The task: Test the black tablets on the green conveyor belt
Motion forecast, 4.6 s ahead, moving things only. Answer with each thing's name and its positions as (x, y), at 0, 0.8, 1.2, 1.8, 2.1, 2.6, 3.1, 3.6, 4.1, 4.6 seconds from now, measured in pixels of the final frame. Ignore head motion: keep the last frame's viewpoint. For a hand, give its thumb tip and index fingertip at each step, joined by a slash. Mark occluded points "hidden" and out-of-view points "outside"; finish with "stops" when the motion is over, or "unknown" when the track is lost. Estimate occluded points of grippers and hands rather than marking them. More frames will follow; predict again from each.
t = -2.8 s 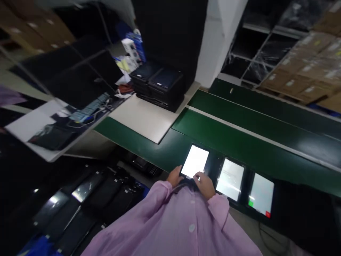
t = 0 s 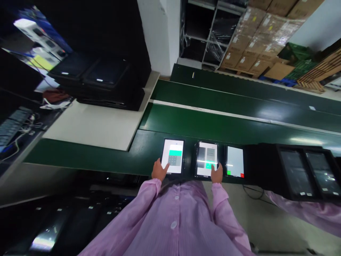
left hand: (168, 163)/(159, 158) (171, 160)/(160, 157) (171, 160)/(159, 157) (172, 160)/(158, 155) (169, 160)/(158, 155) (169, 173)/(159, 163) (166, 174)/(160, 162) (168, 175)/(160, 162) (177, 162)/(179, 153) (174, 162)/(179, 154)
right hand: (212, 163)/(218, 163) (212, 163)/(218, 162) (217, 165)/(219, 163) (213, 163)/(218, 163) (216, 163)/(218, 163) (216, 163)/(218, 162) (214, 156)/(219, 156) (214, 151)/(220, 148) (181, 163)/(181, 166) (179, 160)/(178, 163)

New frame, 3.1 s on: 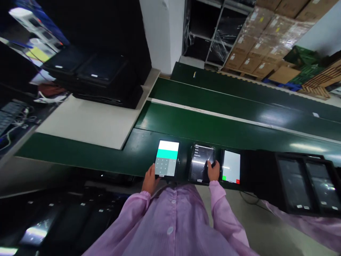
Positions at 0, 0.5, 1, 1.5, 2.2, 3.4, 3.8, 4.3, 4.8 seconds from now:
left hand: (159, 176)/(154, 164) (161, 177)/(153, 164) (170, 165)/(173, 155) (167, 165)/(173, 157) (153, 170)/(157, 161) (154, 169)/(155, 160) (157, 153)/(158, 152) (157, 149)/(158, 154) (153, 161)/(155, 162)
right hand: (209, 161)/(215, 160) (209, 155)/(216, 152) (174, 166)/(174, 169) (172, 163)/(171, 166) (161, 169)/(160, 172) (173, 167)/(173, 171) (190, 173)/(189, 177) (207, 175)/(207, 174) (206, 176)/(209, 172)

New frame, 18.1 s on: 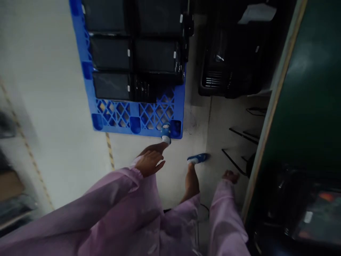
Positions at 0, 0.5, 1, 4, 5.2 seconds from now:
black round stool: (249, 165) (223, 163) (204, 162) (219, 171) (219, 171)
left hand: (164, 162)/(163, 161) (165, 154)/(161, 154) (178, 151)/(180, 146) outside/(334, 166) (324, 207)/outside

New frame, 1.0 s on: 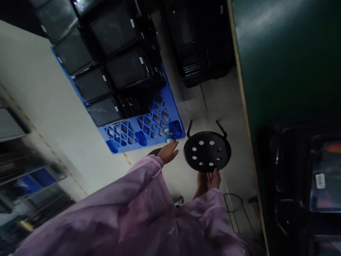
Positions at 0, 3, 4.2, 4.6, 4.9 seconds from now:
black round stool: (207, 151) (224, 156) stops
left hand: (177, 149)/(179, 143) outside (336, 162)/outside (336, 163)/outside outside
right hand: (215, 166)/(213, 167) outside outside outside outside/(337, 255)

